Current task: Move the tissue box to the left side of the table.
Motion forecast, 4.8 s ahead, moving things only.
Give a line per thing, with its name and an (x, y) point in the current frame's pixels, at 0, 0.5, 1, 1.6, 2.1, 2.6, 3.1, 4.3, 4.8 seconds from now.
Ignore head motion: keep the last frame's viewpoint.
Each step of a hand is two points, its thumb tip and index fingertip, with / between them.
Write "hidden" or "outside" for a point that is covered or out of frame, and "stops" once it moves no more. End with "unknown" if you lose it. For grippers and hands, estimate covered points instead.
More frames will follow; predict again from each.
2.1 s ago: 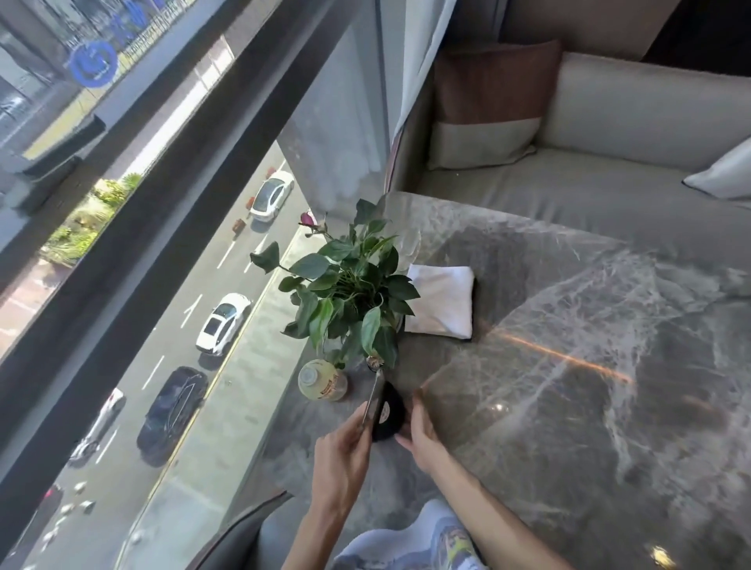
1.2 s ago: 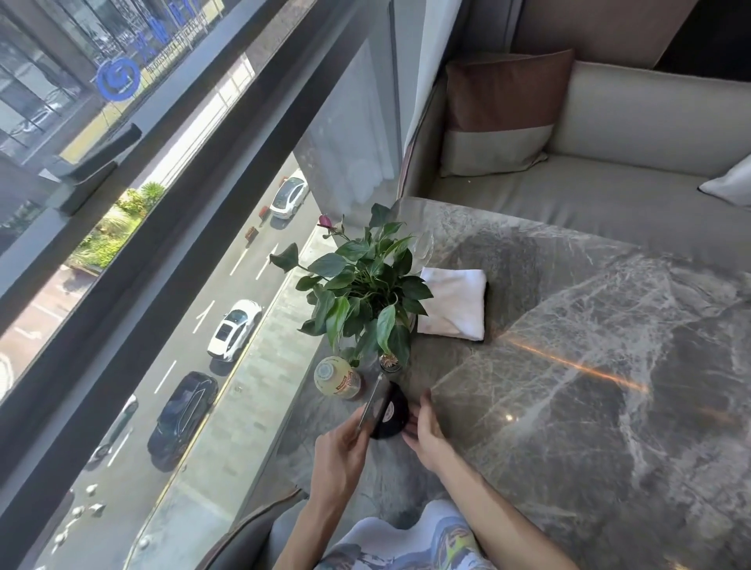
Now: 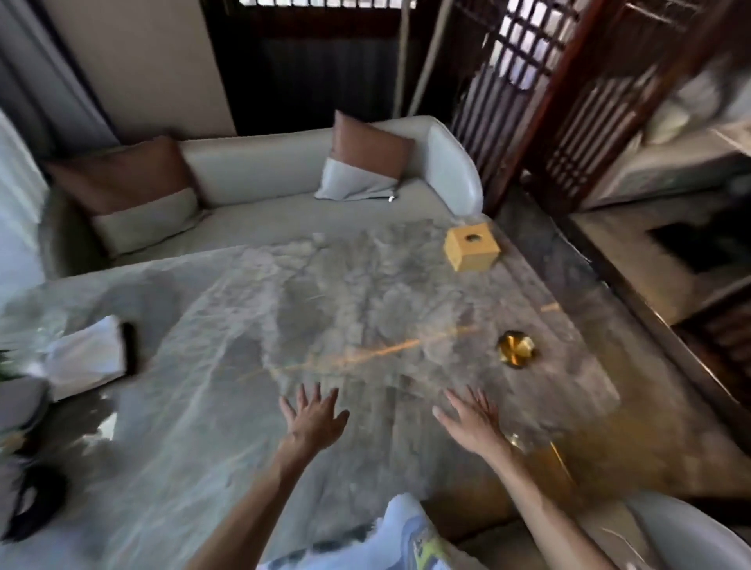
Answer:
yellow wooden tissue box: (472, 247) (472, 247) (472, 247) (474, 242) (470, 250) (447, 275) (340, 373) (101, 485) (119, 456)
left hand: (348, 410)/(335, 385) (407, 390)/(397, 372) (460, 324)/(442, 316) (472, 235)/(454, 240) (478, 238)/(469, 244) (452, 270)/(449, 270) (325, 360)/(327, 359) (55, 497)/(58, 472) (68, 468)/(77, 455)
right hand: (434, 406)/(446, 387) (514, 420)/(517, 416) (550, 331)/(547, 333) (488, 231)/(491, 235) (482, 236)/(483, 240) (461, 265)/(459, 258) (365, 344)/(357, 352) (115, 490)/(124, 492) (130, 453)/(164, 451)

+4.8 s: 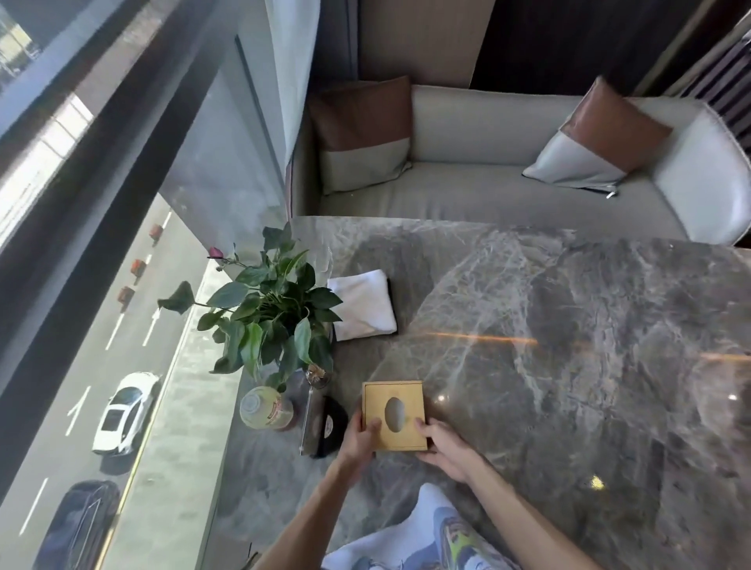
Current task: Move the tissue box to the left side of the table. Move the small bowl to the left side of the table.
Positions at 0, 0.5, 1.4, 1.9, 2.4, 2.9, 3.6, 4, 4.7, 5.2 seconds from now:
small gold bowl: outside outside outside outside outside outside outside outside outside (603, 427)
left hand: (379, 421)/(375, 406) (378, 418)/(370, 401) (375, 421)/(364, 399) (375, 425)/(368, 402) (410, 418)/(402, 390) (431, 449)/(424, 421) (523, 432)/(535, 416) (745, 428)/(743, 427) outside (624, 446)/(606, 430)
right hand: (412, 420)/(421, 420) (408, 425)/(418, 426) (409, 427)/(415, 426) (408, 428)/(414, 426) (505, 416)/(502, 409) (532, 447)/(520, 446) (649, 475)/(632, 457) outside outside (634, 442)/(628, 429)

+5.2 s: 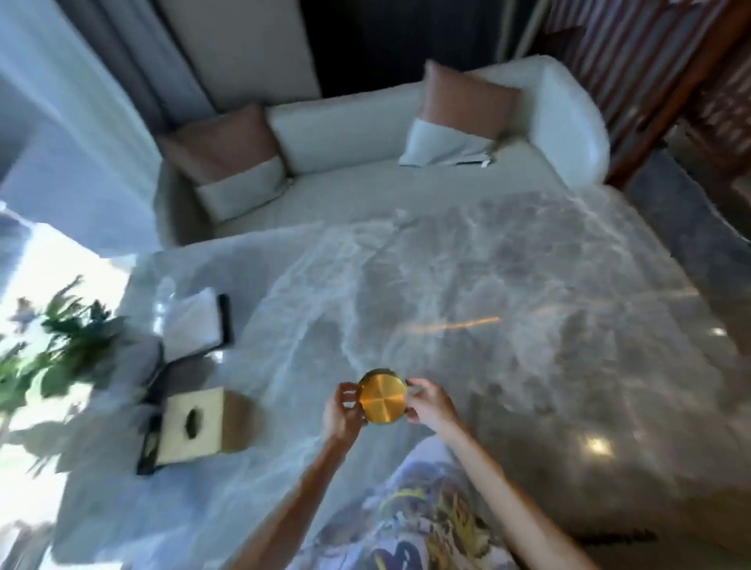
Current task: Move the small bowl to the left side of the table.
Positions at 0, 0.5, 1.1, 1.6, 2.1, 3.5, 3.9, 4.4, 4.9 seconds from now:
yellow wooden tissue box: (202, 424) (202, 424) (202, 424) (202, 424) (202, 424) (165, 526) (159, 526) stops
small gold bowl: (383, 396) (191, 537) (180, 518) (231, 482) (253, 429) (251, 433) (210, 420) (190, 425) (182, 430)
left hand: (365, 411)/(360, 399) (162, 558)/(165, 541) (137, 548)/(153, 523) (208, 499)/(213, 490) (221, 441)/(234, 425) (155, 499)/(178, 461) (181, 437)/(193, 437) (161, 448)/(176, 445) (116, 541)/(154, 512)
right hand: (404, 404)/(401, 393) (196, 540)/(194, 539) (188, 523)/(202, 500) (242, 491)/(252, 469) (268, 437)/(276, 416) (243, 464)/(251, 455) (223, 428)/(228, 416) (206, 435)/(217, 421) (187, 523)/(200, 507)

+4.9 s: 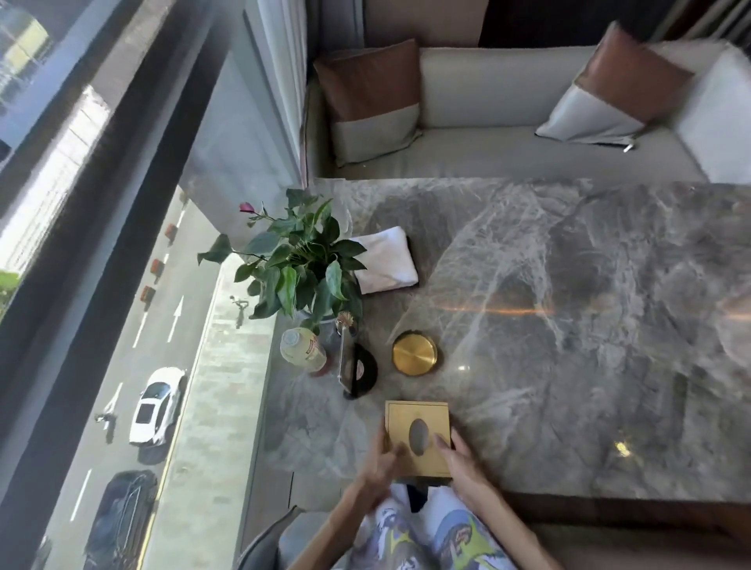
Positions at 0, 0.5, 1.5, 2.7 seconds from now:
left hand: (415, 442)/(396, 424) (391, 461)/(401, 417) (389, 461)/(404, 413) (411, 459)/(395, 398)
right hand: (432, 440)/(431, 428) (437, 436)/(435, 423) (440, 439)/(439, 425) (432, 446)/(450, 401)

